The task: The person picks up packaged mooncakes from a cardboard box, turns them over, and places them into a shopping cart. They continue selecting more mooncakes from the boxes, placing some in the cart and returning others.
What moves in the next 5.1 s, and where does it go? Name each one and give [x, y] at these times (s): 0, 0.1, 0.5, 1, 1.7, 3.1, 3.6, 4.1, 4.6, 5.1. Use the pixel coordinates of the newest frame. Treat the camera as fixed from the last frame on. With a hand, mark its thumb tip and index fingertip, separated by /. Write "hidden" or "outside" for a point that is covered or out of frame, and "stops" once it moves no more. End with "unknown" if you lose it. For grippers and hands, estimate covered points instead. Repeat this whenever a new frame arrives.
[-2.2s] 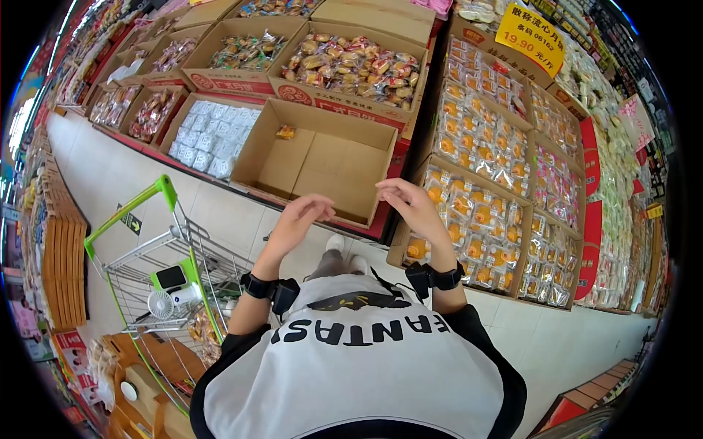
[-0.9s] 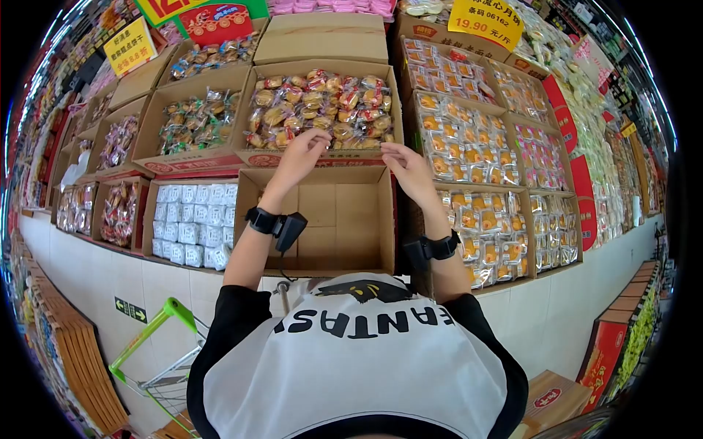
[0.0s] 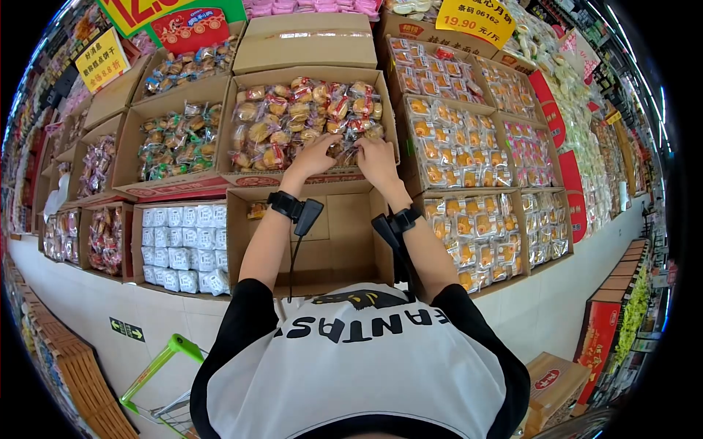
mooncake in red and clear wrapper: hidden hidden hidden [334, 146] [337, 146] [299, 227] [277, 290] [303, 329] [324, 366] [331, 385]
mooncake in red and clear wrapper: hidden hidden hidden hidden [359, 144] [369, 236] [316, 293] [328, 328] [344, 349] [341, 384]
left hand: [334, 158]/[339, 136] [333, 158]/[338, 135] [329, 159]/[336, 133] [336, 149]/[334, 134] [333, 156]/[335, 132] [281, 223]/[290, 212] [259, 294]/[266, 281] [290, 335]/[294, 323] [310, 373]/[315, 364] [321, 389]/[321, 377]
right hand: [361, 149]/[357, 143] [360, 150]/[357, 144] [358, 152]/[357, 146] [355, 152]/[355, 149] [354, 150]/[358, 149] [381, 199]/[378, 204] [297, 264]/[304, 267] [306, 309]/[316, 307] [316, 338]/[326, 337] [317, 387]/[315, 378]

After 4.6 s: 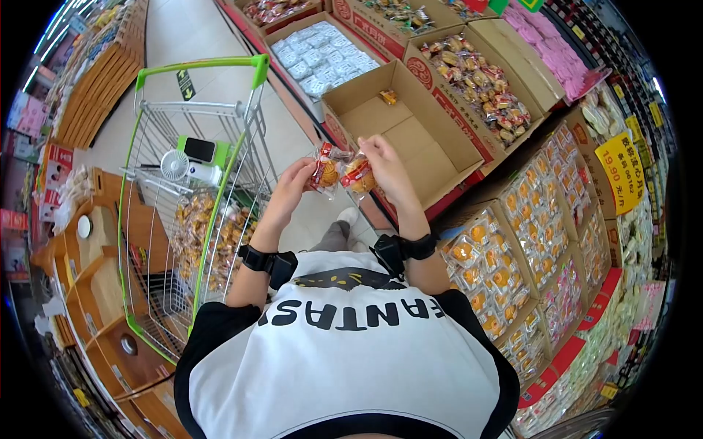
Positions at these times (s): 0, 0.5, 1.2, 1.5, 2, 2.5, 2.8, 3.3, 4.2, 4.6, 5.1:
mooncake in red and clear wrapper: [325, 172] [300, 197] [191, 198] [166, 209] [150, 247] [178, 261] [185, 264] [182, 262] hidden hidden hidden
mooncake in red and clear wrapper: [358, 176] [316, 194] [187, 191] [160, 213] [157, 243] [183, 253] [192, 251] [190, 249] hidden hidden hidden
left hand: [312, 161]/[322, 164] [294, 186]/[305, 184] [198, 203]/[195, 182] [169, 219]/[166, 200] [154, 250]/[149, 240] [177, 258]/[177, 256] [184, 259]/[185, 257] [180, 259]/[176, 256] [162, 226]/[165, 220] [197, 196]/[204, 177] [216, 158]/[224, 144]
right hand: [362, 137]/[363, 150] [304, 167]/[311, 164] [176, 173]/[182, 167] [150, 196]/[152, 183] [156, 241]/[158, 221] [177, 254]/[180, 245] [186, 253]/[190, 248] [183, 246]/[185, 243] [198, 225]/[199, 222] [219, 199]/[218, 194] [272, 130]/[279, 126]

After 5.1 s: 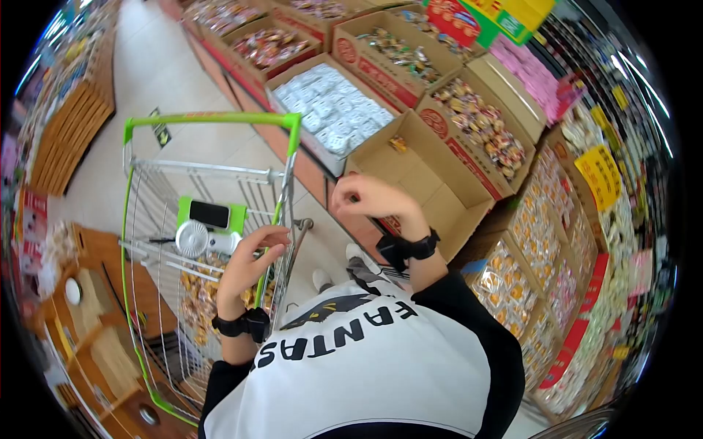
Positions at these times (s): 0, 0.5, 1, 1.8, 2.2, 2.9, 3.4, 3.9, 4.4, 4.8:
mooncake in red and clear wrapper: hidden hidden hidden hidden hidden hidden hidden hidden [473, 113] [467, 97]
left hand: [284, 247]/[288, 229] [337, 189]/[346, 181] [411, 155]/[417, 156] [438, 137]/[440, 140] [435, 138]/[437, 142] [436, 142]/[439, 146] [435, 144]/[438, 148] [435, 146]/[437, 150] [432, 143]/[435, 145] [440, 130]/[440, 109]
right hand: [341, 211]/[346, 206] [541, 157]/[536, 161] [581, 164]/[576, 166] [472, 118]/[473, 117] [447, 121]/[458, 110] [453, 123]/[466, 111] [451, 126]/[463, 113] [453, 123]/[466, 109] [470, 119]/[484, 104] [475, 120]/[483, 99]

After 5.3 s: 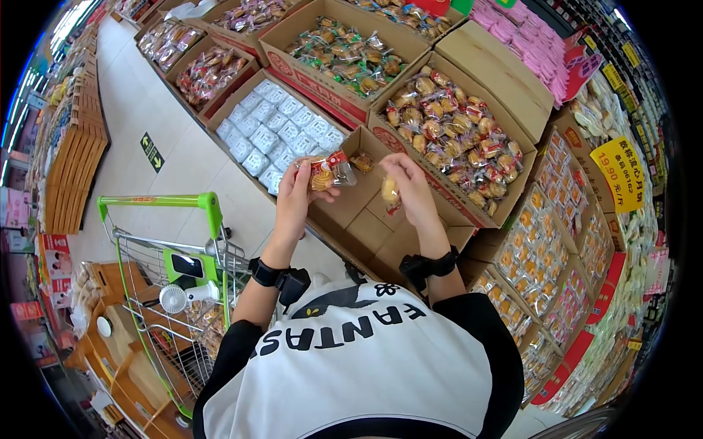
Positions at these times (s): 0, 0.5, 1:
mooncake in red and clear wrapper: [327, 172] [317, 182] [313, 186]
mooncake in red and clear wrapper: [391, 191] [381, 191] [360, 180]
left hand: [304, 159]/[321, 158] [291, 175]/[310, 168] [289, 180]/[305, 171]
right hand: [384, 166]/[380, 162] [385, 176]/[374, 165] [364, 185]/[374, 151]

